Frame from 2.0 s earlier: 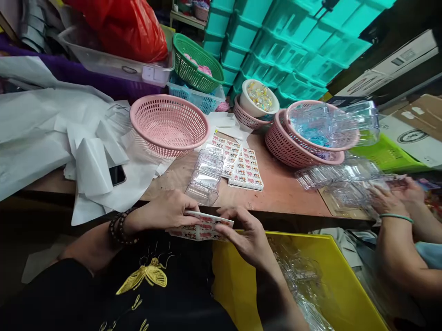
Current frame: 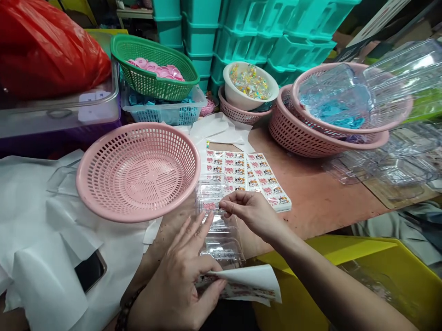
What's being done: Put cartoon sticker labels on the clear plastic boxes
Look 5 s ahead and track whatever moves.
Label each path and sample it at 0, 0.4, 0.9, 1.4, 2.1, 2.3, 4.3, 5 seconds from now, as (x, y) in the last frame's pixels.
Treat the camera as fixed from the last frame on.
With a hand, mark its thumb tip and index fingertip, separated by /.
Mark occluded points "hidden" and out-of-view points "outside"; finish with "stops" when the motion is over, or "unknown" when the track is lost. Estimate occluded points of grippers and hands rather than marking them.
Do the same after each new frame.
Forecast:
cartoon sticker sheet: (243, 283) (235, 274) (231, 307) outside outside outside (252, 312) (261, 287)
cartoon sticker label: hidden hidden hidden hidden hidden outside (232, 181) (216, 185)
left hand: (218, 279)/(219, 279) (219, 269)/(218, 270) (219, 300)/(219, 297) outside/(227, 325) outside outside (229, 283)/(224, 280) (233, 272)/(235, 270)
right hand: (217, 201)/(221, 208) (216, 204)/(228, 201) (245, 313)/(241, 299) outside outside outside (244, 182)/(247, 185) (217, 182)/(229, 185)

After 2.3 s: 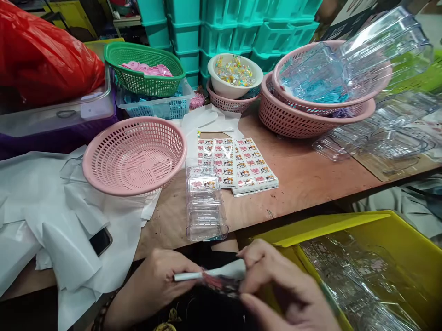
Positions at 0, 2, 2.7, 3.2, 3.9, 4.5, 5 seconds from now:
cartoon sticker sheet: (213, 275) (221, 249) (235, 238) (233, 225) (227, 221) (222, 234) (224, 271)
cartoon sticker label: (224, 287) (213, 157) (204, 166) stops
left hand: (200, 273)/(204, 277) (204, 230)/(202, 230) (213, 229)/(216, 229) (214, 213)/(215, 215) (218, 202)/(213, 209) (218, 225)/(201, 185) (225, 247)/(214, 248)
right hand: (244, 274)/(242, 281) (214, 151)/(223, 158) (203, 161)/(213, 162) (204, 161)/(213, 162) (205, 163)/(213, 161) (231, 228)/(240, 218) (237, 239)/(242, 244)

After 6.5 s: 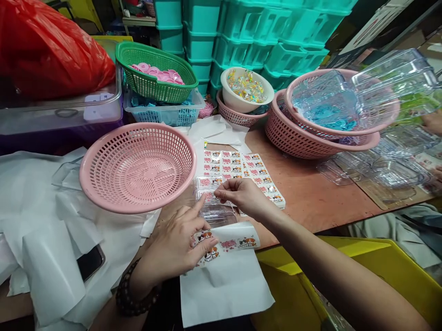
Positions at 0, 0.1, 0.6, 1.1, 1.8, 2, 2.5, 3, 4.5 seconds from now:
cartoon sticker sheet: (224, 268) (223, 267) (221, 280) (243, 325) (231, 314) (242, 310) (232, 296) (227, 295) outside
cartoon sticker label: hidden hidden hidden (228, 267) (253, 269) (223, 232) (216, 228) stops
left hand: (212, 238)/(206, 241) (209, 235)/(202, 240) (215, 257)/(212, 251) (225, 279)/(222, 271) (218, 285)/(220, 283) (211, 296)/(217, 298) (207, 281)/(214, 280) (208, 276)/(208, 282) (212, 328)/(220, 321)
right hand: (209, 191)/(219, 196) (211, 193)/(218, 198) (229, 257)/(234, 252) (237, 274)/(237, 275) (260, 266)/(253, 260) (232, 230)/(240, 231) (217, 222)/(229, 224) (234, 221)/(243, 211) outside

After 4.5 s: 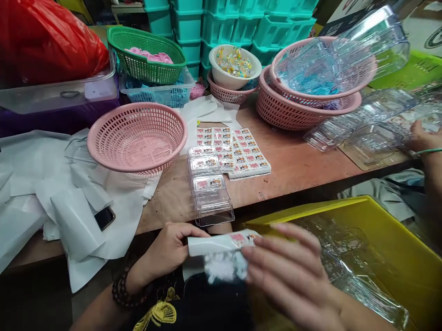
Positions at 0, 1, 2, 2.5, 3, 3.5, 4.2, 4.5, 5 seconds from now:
stack of clear plastic boxes: (209, 186) (204, 176) (204, 177) (204, 178) (204, 178) (207, 178) (207, 183) stops
cartoon sticker sheet: (218, 248) (227, 233) (227, 232) (228, 232) (229, 231) (226, 231) (211, 254) (217, 259) (208, 277)
cartoon sticker label: (225, 267) hidden (207, 189) (208, 191) stops
cartoon sticker label: (243, 240) (240, 230) (241, 226) (243, 227) (243, 226) (240, 227) (222, 262) (232, 259) (269, 256)
left hand: (204, 247)/(211, 243) (197, 224)/(216, 225) (204, 229)/(215, 229) (206, 231)/(216, 228) (204, 227)/(217, 225) (198, 227)/(215, 226) (206, 276)/(212, 239) (212, 253)/(215, 255) (184, 265)/(186, 261)
right hand: (241, 254)/(235, 259) (213, 180)/(214, 158) (205, 184)/(221, 188) (206, 185)/(221, 188) (203, 189)/(219, 188) (232, 178)/(241, 183) (241, 263)/(226, 258) (233, 271)/(229, 244) (248, 246)/(243, 248)

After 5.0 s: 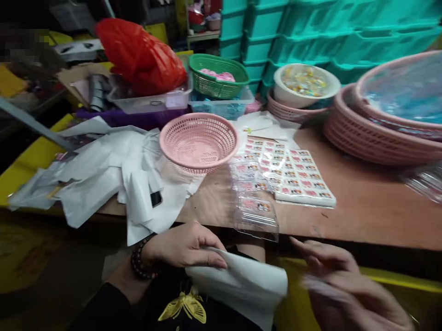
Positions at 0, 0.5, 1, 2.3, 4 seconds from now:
stack of clear plastic boxes: (251, 195) (251, 195) (251, 195) (252, 196) (246, 179)
cartoon sticker sheet: (242, 285) (178, 208) (130, 151) (130, 151) hidden
cartoon sticker label: (325, 291) (276, 247) (255, 258) (254, 231) hidden
right hand: (297, 272)/(290, 270) (289, 262)/(293, 260) (265, 264)/(263, 248) (265, 228)/(265, 233) outside

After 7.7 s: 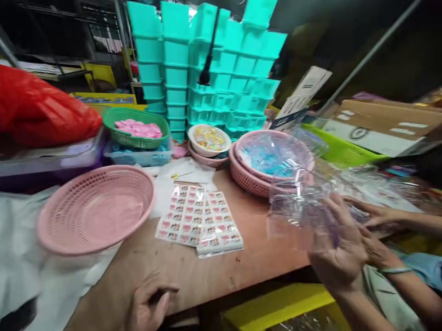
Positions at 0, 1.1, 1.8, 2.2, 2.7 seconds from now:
stack of clear plastic boxes: (304, 210) (150, 268) (129, 296) (107, 324) (107, 324)
cartoon sticker sheet: (182, 214) (182, 204) (133, 319) outside outside
left hand: (170, 293)/(177, 295) (150, 290)/(134, 251) outside/(116, 271) outside/(53, 306) outside
right hand: (310, 217)/(323, 193) (190, 204)/(195, 205) (182, 310)/(186, 295) outside outside

